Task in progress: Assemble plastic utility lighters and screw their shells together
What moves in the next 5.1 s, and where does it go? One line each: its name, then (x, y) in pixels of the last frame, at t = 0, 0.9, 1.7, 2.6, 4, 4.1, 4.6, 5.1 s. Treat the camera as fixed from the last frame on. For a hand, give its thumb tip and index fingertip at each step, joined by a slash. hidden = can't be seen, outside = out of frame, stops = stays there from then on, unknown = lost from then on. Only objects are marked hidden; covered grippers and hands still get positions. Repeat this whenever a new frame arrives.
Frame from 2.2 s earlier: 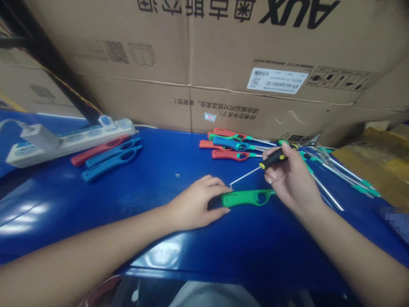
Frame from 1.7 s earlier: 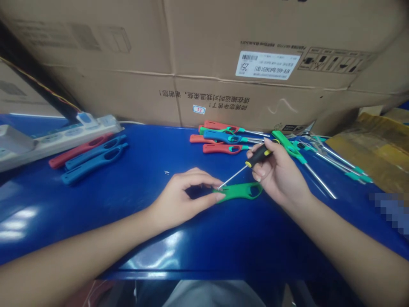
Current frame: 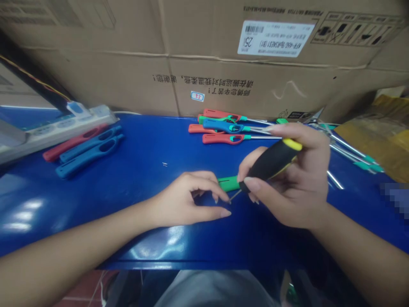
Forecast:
green utility lighter: (230, 183) (233, 184) (233, 186) (253, 185) (252, 185) (253, 185) (250, 186) (256, 184)
black and yellow screwdriver: (268, 162) (266, 161) (261, 162) (268, 152) (276, 160) (284, 159) (268, 160) (281, 154)
left hand: (228, 213)/(230, 202) (219, 196)/(229, 179) (222, 199)/(229, 183) (241, 198)/(249, 182) (243, 197)/(248, 182) (243, 197)/(250, 181) (242, 196)/(247, 188) (243, 197)/(251, 184)
right hand: (247, 185)/(274, 135) (239, 179)/(270, 140) (235, 178)/(256, 129) (266, 151)/(257, 132) (260, 166)/(255, 139) (264, 164)/(258, 134) (261, 167)/(248, 138) (270, 155)/(257, 128)

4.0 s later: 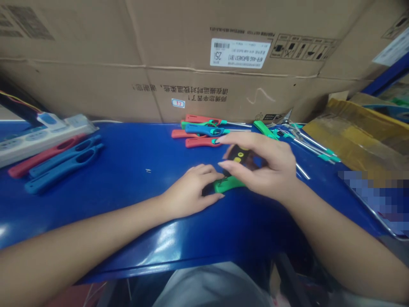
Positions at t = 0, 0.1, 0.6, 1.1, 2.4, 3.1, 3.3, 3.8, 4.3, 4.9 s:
green utility lighter: (231, 183) (232, 183) (229, 184) (234, 182) (234, 183) (233, 183) (231, 183) (224, 187) (227, 186) (228, 187)
black and yellow screwdriver: (236, 158) (241, 157) (230, 160) (241, 153) (242, 157) (236, 160) (232, 157) (231, 162) (222, 161) (240, 156)
right hand: (226, 164)/(217, 142) (228, 163)/(219, 138) (225, 165)/(211, 141) (232, 155)/(219, 132) (228, 159)/(218, 137) (233, 158)/(218, 144) (231, 160)/(218, 146) (223, 172)/(218, 152) (236, 163)/(216, 151) (227, 163)/(220, 139)

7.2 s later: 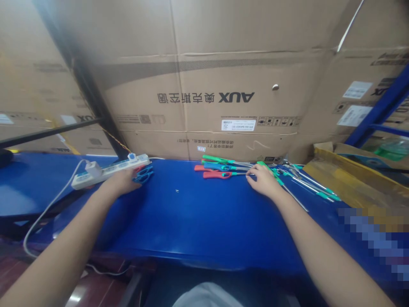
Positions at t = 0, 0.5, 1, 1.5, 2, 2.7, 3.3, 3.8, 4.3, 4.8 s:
blue lighter shell half: (141, 177) (143, 177) (145, 177) (218, 196) (213, 195) (216, 193) stops
blue lighter shell half: (141, 176) (143, 175) (146, 175) (218, 193) (212, 192) (218, 206) (217, 200) stops
lighter nozzle tube with wired igniter: hidden hidden hidden hidden hidden hidden hidden hidden (260, 164) (226, 189)

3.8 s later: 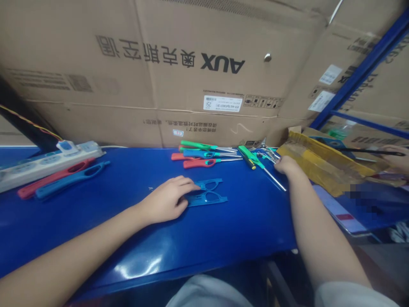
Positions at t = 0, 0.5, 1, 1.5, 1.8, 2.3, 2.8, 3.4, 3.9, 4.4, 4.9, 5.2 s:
lighter nozzle tube with wired igniter: hidden (248, 150) (215, 181) (216, 182) (217, 192) (207, 198) (206, 201) (208, 205) (208, 205) (209, 205) (210, 203) (213, 207)
left hand: (183, 198)/(202, 191) (177, 198)/(200, 191) (197, 186)/(203, 188) (199, 187)/(204, 185) (199, 189)/(202, 182) (204, 194)/(205, 189) (210, 194)/(204, 208) (213, 206)/(205, 209) (214, 205)/(206, 210) (212, 191)/(207, 212) (215, 198)/(207, 215) (211, 209)/(205, 219)
right hand: (270, 162)/(274, 160) (242, 151)/(245, 151) (218, 184)/(219, 184) (221, 184)/(222, 182) (226, 190)/(228, 192) (207, 205)/(208, 204) (208, 204)/(210, 209) (210, 209)/(208, 214) (209, 207)/(211, 213) (210, 208)/(212, 216) (211, 207)/(215, 215) (213, 213)/(219, 220)

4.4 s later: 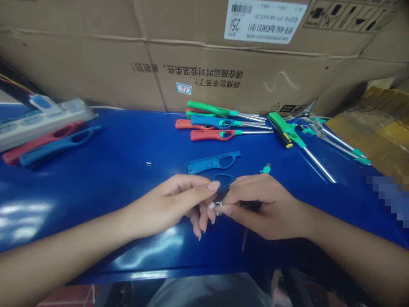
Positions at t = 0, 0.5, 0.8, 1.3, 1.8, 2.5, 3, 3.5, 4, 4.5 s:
lighter nozzle tube with wired igniter: (220, 205) (223, 201) (227, 205) (224, 197) (227, 194) (223, 194) (221, 199) (221, 194) (222, 196) (221, 198)
left hand: (228, 187)/(216, 215) (232, 198)/(217, 221) (224, 211)/(213, 222) (216, 208)/(211, 217) (226, 198)/(217, 218) (226, 193)/(215, 208) (225, 188)/(214, 207) (216, 201)/(223, 187) (220, 204)/(225, 195) (217, 208)/(222, 203)
right hand: (222, 210)/(224, 220) (224, 208)/(229, 219) (226, 214)/(234, 226) (224, 208)/(232, 223) (226, 204)/(226, 215) (222, 205)/(225, 217) (224, 204)/(223, 212) (225, 198)/(228, 210) (229, 201)/(230, 205) (231, 205)/(229, 207)

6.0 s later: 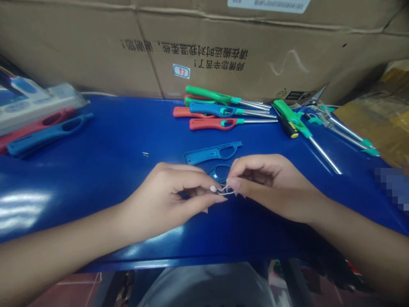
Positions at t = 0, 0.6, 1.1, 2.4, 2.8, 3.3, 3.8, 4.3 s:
lighter nozzle tube with wired igniter: (226, 190) (226, 204) (226, 200) (226, 198) (227, 196) (226, 202) (223, 192) (226, 188)
left hand: (224, 199)/(221, 198) (226, 212)/(216, 223) (220, 203)/(226, 203) (224, 206)/(219, 214) (225, 201)/(221, 212) (225, 209)/(219, 219) (223, 202)/(221, 208) (222, 192)/(224, 188)
right hand: (224, 186)/(233, 190) (228, 197)/(226, 208) (228, 195)/(225, 203) (225, 193)/(225, 197) (228, 192)/(226, 198) (224, 196)/(225, 209) (225, 193)/(227, 203) (225, 192)/(225, 200)

